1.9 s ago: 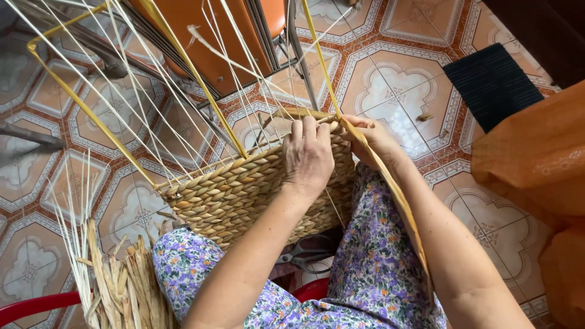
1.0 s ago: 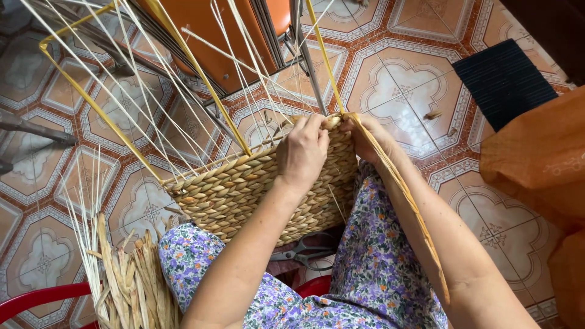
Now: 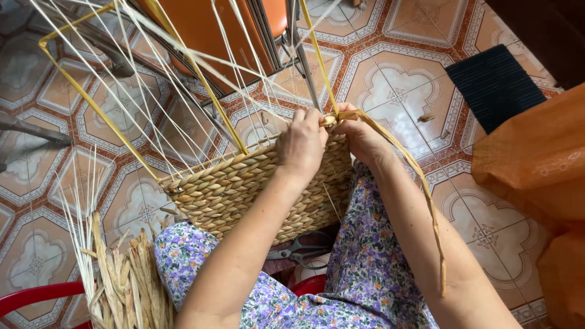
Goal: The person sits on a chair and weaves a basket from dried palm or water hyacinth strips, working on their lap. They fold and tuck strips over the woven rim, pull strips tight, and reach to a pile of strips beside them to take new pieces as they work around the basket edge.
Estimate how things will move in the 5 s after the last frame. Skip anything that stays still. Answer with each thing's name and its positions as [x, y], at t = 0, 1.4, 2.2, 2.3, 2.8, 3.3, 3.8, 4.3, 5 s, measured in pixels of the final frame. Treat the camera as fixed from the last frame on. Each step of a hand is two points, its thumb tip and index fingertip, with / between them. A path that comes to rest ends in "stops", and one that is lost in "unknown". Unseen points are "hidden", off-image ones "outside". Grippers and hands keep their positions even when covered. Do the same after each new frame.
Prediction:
long dried hyacinth strip: [420, 178] [423, 164] [424, 133] [424, 128] [440, 94] [430, 120] [411, 122] [228, 92] [217, 140]
dried hyacinth strip: hidden hidden hidden hidden [357, 201] [313, 174] [319, 216] [297, 209] [305, 218]
left hand: [325, 126]/[319, 120] [316, 127]/[317, 116] [332, 120]/[331, 120] [328, 122]/[324, 123] [364, 250]/[351, 236] [306, 152]/[309, 143] [336, 127]/[328, 117] [312, 119]/[289, 93] [332, 132]/[313, 128]
right hand: [337, 129]/[334, 111] [331, 124]/[338, 111] [368, 120]/[370, 109] [369, 119]/[373, 101] [357, 108]/[352, 97] [335, 111]/[331, 103] [337, 103]/[336, 99] [334, 114]/[327, 109] [331, 102]/[338, 101]

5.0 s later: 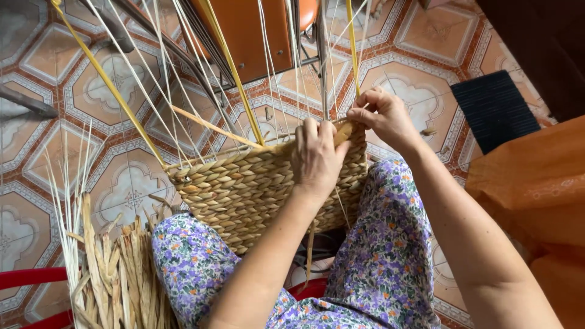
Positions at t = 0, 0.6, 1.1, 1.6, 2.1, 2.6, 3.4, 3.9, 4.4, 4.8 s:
woven basket with yellow frame: [270, 183] [270, 184] [275, 190] [267, 185] [282, 188] [279, 189] [272, 189] [261, 186] [269, 186] [262, 186]
long dried hyacinth strip: [229, 134] [230, 136] [217, 132] [224, 132] [217, 130] [223, 137] [289, 155] [233, 175] [292, 73] [346, 78]
dried hyacinth strip: [313, 224] [319, 212] [303, 143] [260, 106] [255, 74] [310, 144] [278, 150] [290, 144] [235, 178] [264, 172]
left hand: [348, 141]/[330, 134] [353, 151]/[347, 122] [299, 154]/[298, 144] [325, 129]/[331, 119] [271, 108]/[292, 82] [302, 152]/[292, 151] [272, 173]/[272, 166] [335, 169]/[324, 155] [318, 119]/[324, 110] [329, 156]/[330, 155]
right hand: [350, 111]/[356, 111] [355, 110]/[353, 109] [345, 127]/[341, 114] [344, 121]/[344, 115] [338, 119]/[340, 114] [337, 121]/[341, 116] [331, 140]/[323, 125] [329, 128]/[331, 120] [332, 121]/[334, 117] [325, 122]/[326, 121]

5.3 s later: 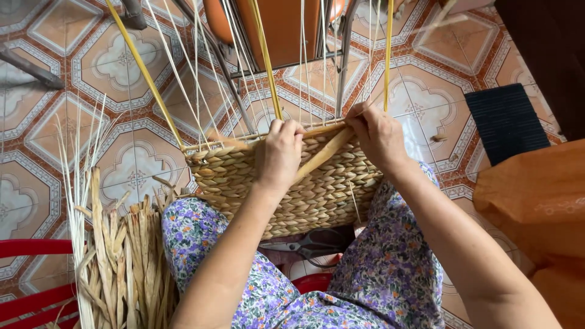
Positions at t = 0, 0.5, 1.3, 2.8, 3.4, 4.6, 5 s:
long dried hyacinth strip: [306, 135] [330, 132] hidden [290, 146] [206, 216] [212, 208] [306, 141]
dried hyacinth strip: [320, 157] [234, 179] [312, 142] [307, 107] [342, 59] [258, 109] [244, 123]
left hand: [307, 133]/[302, 133] [320, 137]/[321, 131] [336, 107]/[338, 114] [266, 119]/[286, 133] [319, 146]/[318, 147] [299, 143]/[289, 139] [289, 135]/[292, 132]
right hand: [351, 118]/[355, 115] [359, 120]/[357, 115] [350, 118]/[352, 109] [325, 129]/[327, 123] [327, 120]/[329, 115] [323, 121]/[329, 118] [319, 137]/[317, 127]

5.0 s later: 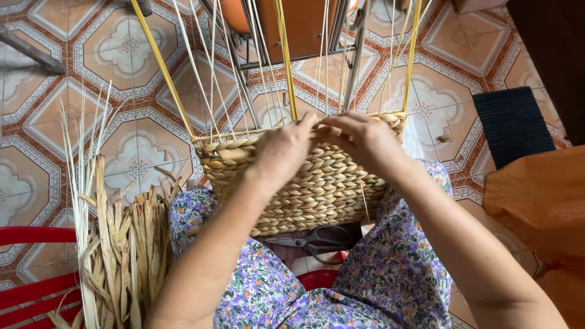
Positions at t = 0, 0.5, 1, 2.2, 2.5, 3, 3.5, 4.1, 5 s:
woven basket with yellow frame: [303, 174] [303, 174] [303, 174] [300, 177] [303, 177] [303, 175] [304, 173] [319, 175] [314, 169]
long dried hyacinth strip: [320, 134] [268, 88] [251, 92] [201, 134] [216, 156] [292, 149] [315, 153] [297, 183] [297, 183]
dried hyacinth strip: [257, 113] [239, 130] [300, 148] [271, 95] [314, 74] hidden hidden hidden hidden
left hand: [301, 128]/[305, 125] [319, 121]/[321, 122] [263, 114]/[287, 110] [307, 136]/[296, 133] [309, 115]/[316, 113] [291, 129]/[285, 129] [312, 169]/[306, 170] [282, 136]/[274, 136] [127, 210]/[118, 209]
right hand: [335, 130]/[332, 120] [335, 119]/[336, 112] [327, 119]/[327, 114] [315, 123]/[318, 119] [324, 122]/[326, 116] [314, 131]/[313, 123] [314, 125]/[317, 120] [331, 118]/[332, 112] [347, 132]/[344, 132]

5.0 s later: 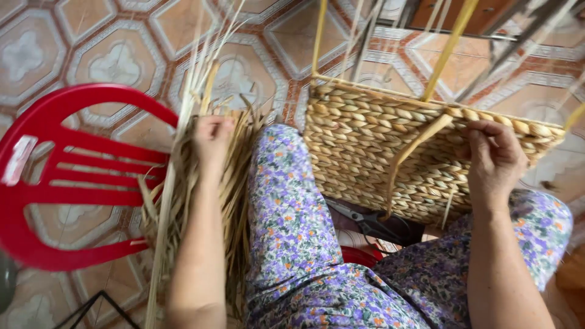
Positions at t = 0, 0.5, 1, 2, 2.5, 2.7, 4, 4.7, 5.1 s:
woven basket with yellow frame: [416, 154] [404, 156] [415, 158] [415, 160] [419, 160] [417, 160] [401, 151] stops
long dried hyacinth strip: [404, 154] [404, 154] [404, 154] [377, 159] [418, 79] [414, 43] [433, 122] [423, 104] [431, 78]
new dried hyacinth strip: [208, 114] [309, 87] [330, 123] [316, 115] [331, 113] [333, 112] [309, 135] [307, 132] [303, 133]
left hand: [225, 122]/[218, 118] [332, 107]/[329, 83] [445, 115]/[444, 110] [410, 115]/[419, 113] [427, 136]/[425, 120] [412, 113]/[417, 105] [430, 117]/[434, 105] [432, 119]/[431, 109] [425, 118]/[425, 104]
right hand: [475, 128]/[473, 127] [470, 132]/[469, 124] [464, 124]/[471, 124] [470, 104]/[473, 100] [445, 108]/[450, 102] [449, 107]/[457, 99] [433, 102]/[427, 102] [432, 106]/[422, 104] [440, 106]/[429, 107]

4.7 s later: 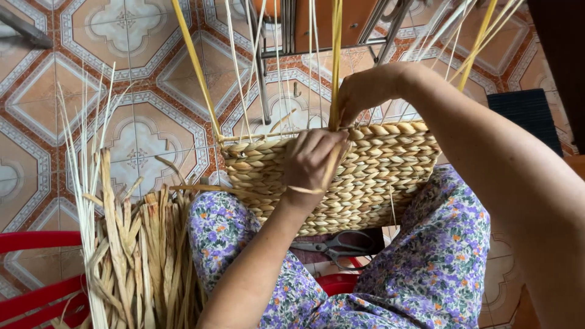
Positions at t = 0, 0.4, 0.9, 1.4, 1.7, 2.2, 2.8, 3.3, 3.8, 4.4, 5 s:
woven basket with yellow frame: [331, 175] [329, 175] [331, 175] [331, 173] [330, 173] [333, 172] [334, 173] [336, 184] [333, 176] [332, 171] [351, 169]
long dried hyacinth strip: [327, 175] [321, 162] [340, 164] [340, 164] [340, 164] [340, 164] [340, 164] [340, 164] [340, 164] [340, 164] [391, 142]
new dried hyacinth strip: [236, 192] [233, 192] [234, 191] [234, 189] [234, 189] [237, 190] [238, 188] [301, 178] [279, 160] [251, 153] [283, 144]
left hand: [346, 144]/[341, 136] [340, 146]/[335, 136] [337, 143]/[331, 135] [315, 146]/[325, 134] [320, 143]/[319, 139] [329, 136]/[323, 143] [331, 142]/[325, 133] [257, 213]/[268, 209] [301, 137]/[309, 134] [274, 138]/[284, 145] [358, 136]/[354, 114]
right hand: [342, 124]/[333, 123] [350, 118]/[341, 119] [345, 118]/[342, 121] [355, 88]/[350, 99] [347, 95]/[344, 103] [352, 120]/[341, 118] [344, 124]/[337, 120] [342, 106]/[336, 106] [356, 130]/[370, 113] [363, 147]/[365, 123] [420, 116]/[428, 97]

